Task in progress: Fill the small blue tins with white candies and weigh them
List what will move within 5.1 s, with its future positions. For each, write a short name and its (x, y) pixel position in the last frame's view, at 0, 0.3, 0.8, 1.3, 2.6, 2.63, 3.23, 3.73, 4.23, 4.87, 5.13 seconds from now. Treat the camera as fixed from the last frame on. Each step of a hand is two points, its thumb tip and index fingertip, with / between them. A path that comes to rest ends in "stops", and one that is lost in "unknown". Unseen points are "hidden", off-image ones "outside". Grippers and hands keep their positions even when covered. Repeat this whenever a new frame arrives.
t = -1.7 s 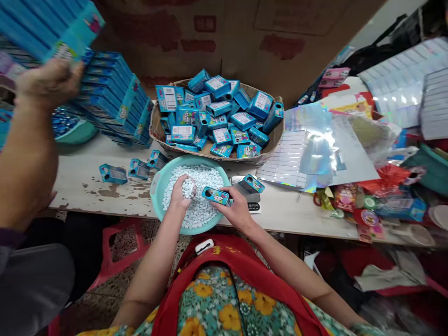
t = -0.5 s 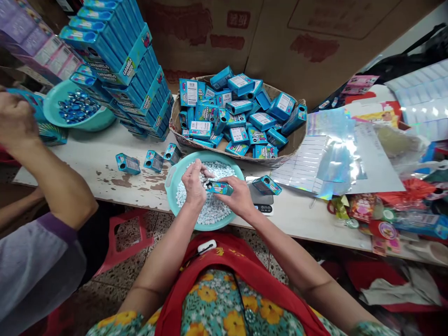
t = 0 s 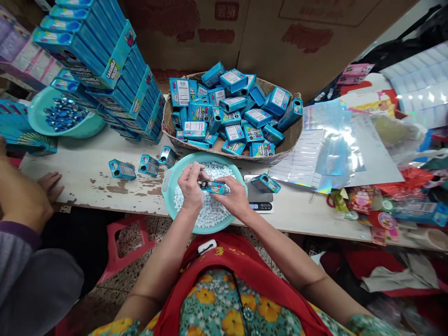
small blue candy tin: (216, 188) (216, 188) (227, 186) (218, 192) (215, 188) (214, 187) (215, 187) (303, 199) (296, 198) stops
small blue candy tin: (266, 184) (266, 184) (266, 184) (266, 184) (266, 184) (266, 184) (266, 184) (266, 184) (266, 184) (235, 182) (237, 181)
left hand: (196, 163)/(203, 168) (183, 161)/(192, 163) (217, 180)/(216, 178) (196, 170)/(198, 174) (191, 158)/(197, 169) (192, 158)/(197, 169) (196, 153)/(200, 170) (208, 175)/(206, 181) (211, 177)/(209, 179) (214, 161)/(222, 167) (223, 173)/(222, 172)
right hand: (212, 193)/(214, 183) (218, 194)/(219, 183) (226, 191)/(230, 181) (215, 197)/(216, 187) (214, 190)/(215, 180) (214, 190)/(216, 180) (218, 191)/(220, 181) (309, 201)/(320, 198) (283, 196)/(304, 187) (235, 188)/(238, 177) (235, 187)/(239, 177)

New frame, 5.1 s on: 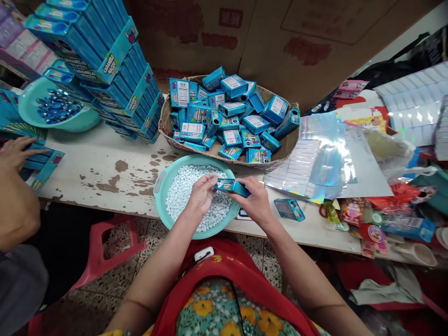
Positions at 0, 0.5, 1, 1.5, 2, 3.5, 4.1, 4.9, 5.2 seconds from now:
small blue candy tin: (289, 209) (289, 209) (289, 209) (289, 209) (289, 209) (260, 189) stops
small blue candy tin: (231, 187) (246, 188) (263, 191) (264, 190) (264, 190) (128, 169) stops
left hand: (217, 178)/(216, 176) (213, 182)/(212, 180) (209, 185)/(207, 184) (218, 182)/(214, 180) (240, 179)/(237, 176) (139, 168)/(127, 162) (227, 188)/(226, 178) (210, 184)/(207, 184) (218, 188)/(213, 185)
right hand: (228, 193)/(232, 182) (247, 196)/(253, 187) (264, 198)/(272, 190) (306, 217)/(313, 214) (312, 230)/(319, 230) (261, 191)/(267, 184) (295, 177)/(300, 171) (245, 138)/(254, 138) (254, 135)/(265, 128)

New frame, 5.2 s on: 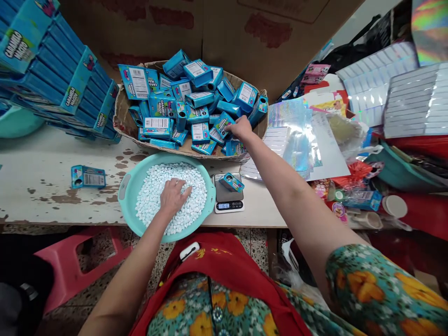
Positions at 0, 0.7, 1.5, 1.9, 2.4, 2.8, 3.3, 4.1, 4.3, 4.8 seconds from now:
small blue candy tin: (223, 127) (264, 209) (212, 203) (184, 195) (179, 193) (177, 193) (175, 193) (193, 196) (185, 197) (175, 196)
left hand: (190, 187)/(186, 184) (183, 181)/(181, 176) (167, 173)/(167, 178) (154, 165)/(157, 174) (149, 165)/(154, 176) (146, 169)/(155, 182) (144, 170)/(153, 187) (176, 182)/(175, 185) (156, 176)/(158, 182) (143, 168)/(149, 176)
right hand: (224, 127)/(234, 119) (264, 216)/(267, 206) (205, 212)/(214, 199) (174, 202)/(178, 190) (169, 201)/(176, 189) (168, 203)/(172, 191) (168, 201)/(171, 189) (186, 204)/(192, 192) (177, 205)/(182, 194) (165, 205)/(171, 193)

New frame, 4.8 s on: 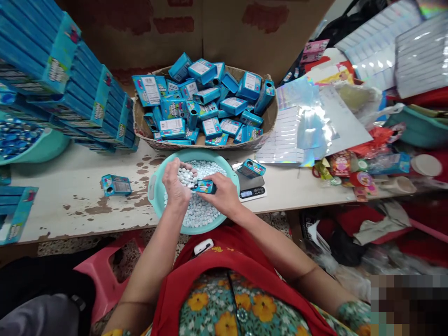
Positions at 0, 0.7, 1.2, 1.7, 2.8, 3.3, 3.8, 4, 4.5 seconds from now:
small blue candy tin: (204, 187) (206, 182) (201, 184) (201, 186) (299, 192) (298, 191) (297, 193) stops
left hand: (178, 160)/(182, 168) (184, 153)/(187, 163) (180, 157)/(183, 166) (184, 158)/(189, 165) (251, 162)/(256, 162) (254, 161)/(258, 162) (258, 161)/(258, 160) (238, 163)/(233, 162) (208, 180)/(207, 180)
right hand: (199, 195)/(202, 182) (203, 188)/(205, 177) (200, 189)/(200, 178) (200, 191)/(200, 180) (305, 193)/(309, 187) (302, 190)/(307, 184) (301, 193)/(306, 187) (304, 195)/(309, 189) (300, 196)/(306, 190)

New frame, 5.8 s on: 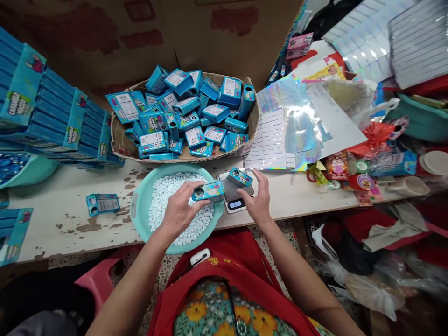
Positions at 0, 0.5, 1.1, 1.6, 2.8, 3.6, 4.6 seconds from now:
small blue candy tin: (209, 192) (199, 218) (202, 223) (206, 225) (277, 208) (279, 210) (276, 204)
left hand: (210, 200)/(208, 185) (178, 190)/(187, 196) (181, 197)/(185, 201) (187, 202)/(184, 206) (237, 167)/(241, 167) (185, 194)/(182, 197) (236, 172)/(249, 167)
right hand: (236, 190)/(250, 171) (192, 220)/(200, 213) (194, 229)/(200, 217) (209, 244)/(212, 223) (280, 212)/(285, 204) (279, 215)/(286, 208) (282, 208)/(287, 201)

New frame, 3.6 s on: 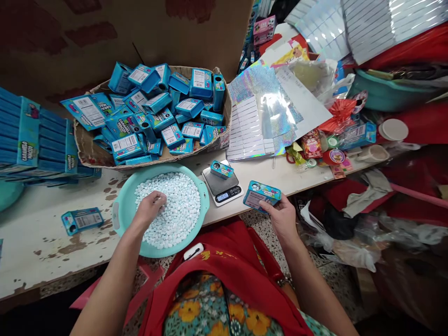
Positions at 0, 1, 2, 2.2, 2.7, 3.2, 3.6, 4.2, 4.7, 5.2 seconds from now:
small blue candy tin: (262, 196) (260, 192) (103, 199) stops
small blue candy tin: (222, 170) (222, 170) (222, 170) (222, 170) (222, 170) (196, 182) (184, 186) (167, 191) (163, 192) (165, 195)
left hand: (167, 196)/(166, 199) (215, 166)/(227, 159) (110, 198)/(99, 191) (167, 194)/(167, 189) (182, 184)/(183, 179) (160, 176)/(174, 172) (149, 183)/(162, 178) (132, 197)/(135, 187) (121, 201)/(125, 193) (132, 203)/(142, 198)
right hand: (260, 201)/(266, 194) (262, 194)/(267, 187) (260, 188)/(261, 184) (257, 188)/(259, 185) (231, 187)/(240, 171) (189, 191)/(188, 176) (175, 197)/(173, 183) (157, 204)/(159, 187) (152, 207)/(155, 188) (156, 209)/(158, 191)

